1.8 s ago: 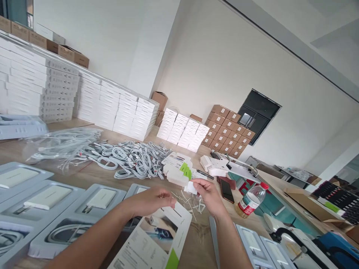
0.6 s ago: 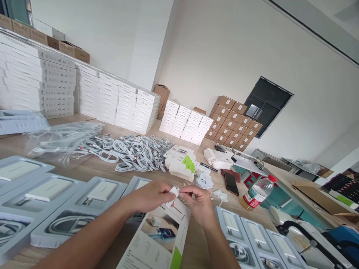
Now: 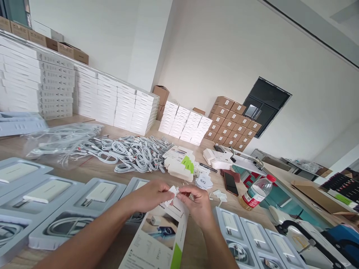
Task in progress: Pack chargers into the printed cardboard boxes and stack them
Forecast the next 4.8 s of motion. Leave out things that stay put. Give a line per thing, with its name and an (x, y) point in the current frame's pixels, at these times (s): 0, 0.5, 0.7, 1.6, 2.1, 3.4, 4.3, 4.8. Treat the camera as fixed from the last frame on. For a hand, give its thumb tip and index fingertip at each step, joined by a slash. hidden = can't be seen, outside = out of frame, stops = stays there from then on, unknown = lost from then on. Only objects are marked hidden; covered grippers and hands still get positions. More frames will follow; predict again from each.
printed cardboard charger box: (160, 232) (160, 232) (159, 233) (159, 234) (161, 234) (168, 234) (167, 226) (165, 227)
white plastic hang tab: (173, 191) (174, 188) (174, 190) (174, 190) (174, 189) (176, 181) hidden hidden
left hand: (176, 195)/(170, 207) (174, 192)/(169, 204) (174, 194)/(171, 205) (171, 193)/(158, 192) (171, 192)/(159, 194) (179, 182)/(175, 198) (167, 190)/(171, 188) (176, 189)/(175, 189)
right hand: (179, 195)/(178, 191) (181, 191)/(180, 189) (181, 192)/(179, 190) (180, 193)/(179, 190) (179, 194)/(177, 196) (181, 187)/(179, 183) (187, 192)/(177, 192) (188, 194)/(177, 193)

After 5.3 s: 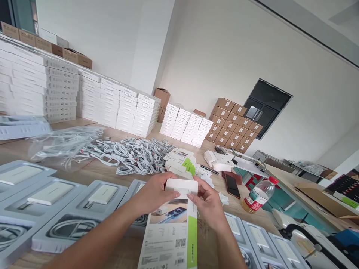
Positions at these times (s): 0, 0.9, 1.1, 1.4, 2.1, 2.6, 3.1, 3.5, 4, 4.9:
printed cardboard charger box: (169, 227) (170, 230) (167, 222) (168, 211) (176, 199) (180, 196) (173, 212) (167, 221) (167, 226) (169, 221)
left hand: (177, 193)/(176, 189) (179, 186)/(177, 187) (171, 172)/(182, 173) (168, 173)/(193, 183) (179, 180)/(183, 179) (179, 177)/(167, 156) (177, 177)/(178, 171) (179, 186)/(184, 181) (182, 192)/(186, 186) (178, 184)/(181, 177)
right hand: (190, 194)/(194, 176) (193, 189)/(195, 187) (199, 186)/(199, 185) (198, 183)/(201, 179) (192, 187)/(184, 187) (198, 184)/(199, 171) (204, 181)/(195, 182) (196, 186)/(195, 183) (199, 184)/(197, 187) (197, 189)/(194, 188)

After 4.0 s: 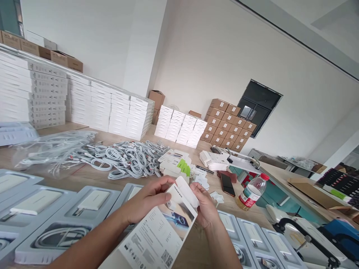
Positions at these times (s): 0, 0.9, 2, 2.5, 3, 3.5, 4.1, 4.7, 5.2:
printed cardboard charger box: (160, 229) (162, 223) (156, 219) (160, 233) (157, 196) (161, 169) (161, 171) stops
small white paper leaflet: (200, 183) (200, 183) (200, 183) (200, 183) (200, 183) (195, 184) (196, 187) (196, 184) (169, 185)
left hand: (174, 194)/(179, 188) (171, 186)/(174, 179) (167, 182)/(170, 176) (174, 196)/(179, 191) (154, 163)/(154, 159) (143, 159)/(140, 156) (145, 162)/(140, 161) stops
right hand: (192, 185)/(190, 188) (190, 190)/(187, 189) (185, 198)/(176, 186) (187, 193)/(185, 194) (190, 182)/(178, 188) (197, 190)/(194, 184) (203, 184)/(202, 186) (203, 181)/(203, 179) (190, 187)/(190, 175)

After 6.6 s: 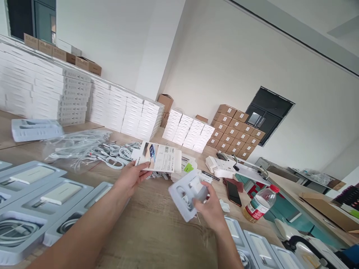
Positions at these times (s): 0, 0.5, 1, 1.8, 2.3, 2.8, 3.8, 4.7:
printed cardboard charger box: (160, 158) (188, 179) (186, 171) (180, 209) (172, 219) (169, 225) (168, 221) (173, 210)
white plastic hang tab: hidden (165, 172) (159, 174) (170, 247) (144, 252) (142, 251) (137, 251) (152, 243)
plastic tray with charger and cable: (189, 194) (211, 184) hidden hidden hidden hidden hidden hidden
left hand: (152, 162)/(147, 159) (181, 185)/(178, 179) (177, 182)/(174, 172) (180, 180)/(179, 171) (178, 186)/(182, 180) (181, 194)/(183, 190) (179, 187)/(181, 182) (176, 178)/(176, 171)
right hand: (194, 199)/(199, 183) (214, 189)/(225, 185) (203, 185)/(217, 175) (201, 187)/(198, 183) (195, 191)/(195, 189) (190, 195)/(187, 199) (193, 194)/(187, 190) (194, 191)/(190, 182)

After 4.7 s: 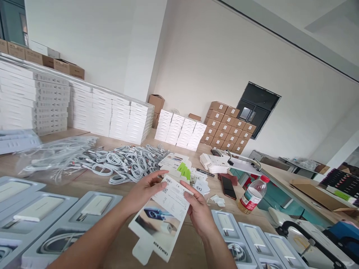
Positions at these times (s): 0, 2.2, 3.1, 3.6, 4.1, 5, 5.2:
printed cardboard charger box: (163, 214) outside outside hidden hidden hidden hidden
printed cardboard charger box: (176, 164) (176, 164) (166, 173) (170, 214) (147, 248) (144, 251) (147, 252)
left hand: (165, 181)/(167, 172) (153, 181)/(155, 168) (149, 176)/(162, 187) (166, 208)/(175, 196) unknown
right hand: (185, 192)/(182, 182) (159, 218)/(158, 217) (179, 188)/(175, 186) (189, 190)/(189, 176) (173, 217)/(174, 215) (178, 205)/(176, 200) (200, 194)/(196, 192)

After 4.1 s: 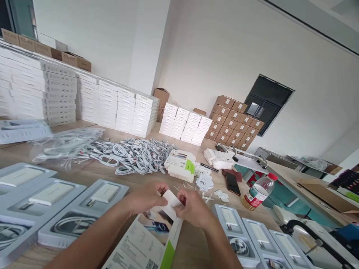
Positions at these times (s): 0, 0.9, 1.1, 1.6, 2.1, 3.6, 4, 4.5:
printed cardboard charger box: (151, 235) (150, 239) (153, 239) (151, 238) (152, 238) (152, 243) stops
white plastic hang tab: hidden hidden hidden hidden (187, 181) (173, 199) stops
right hand: (177, 208)/(178, 206) (182, 197)/(180, 192) (204, 187)/(200, 186) (215, 190)/(216, 191) (189, 175)/(189, 171) (175, 195)/(169, 204) (174, 196)/(171, 210) (175, 196)/(172, 209)

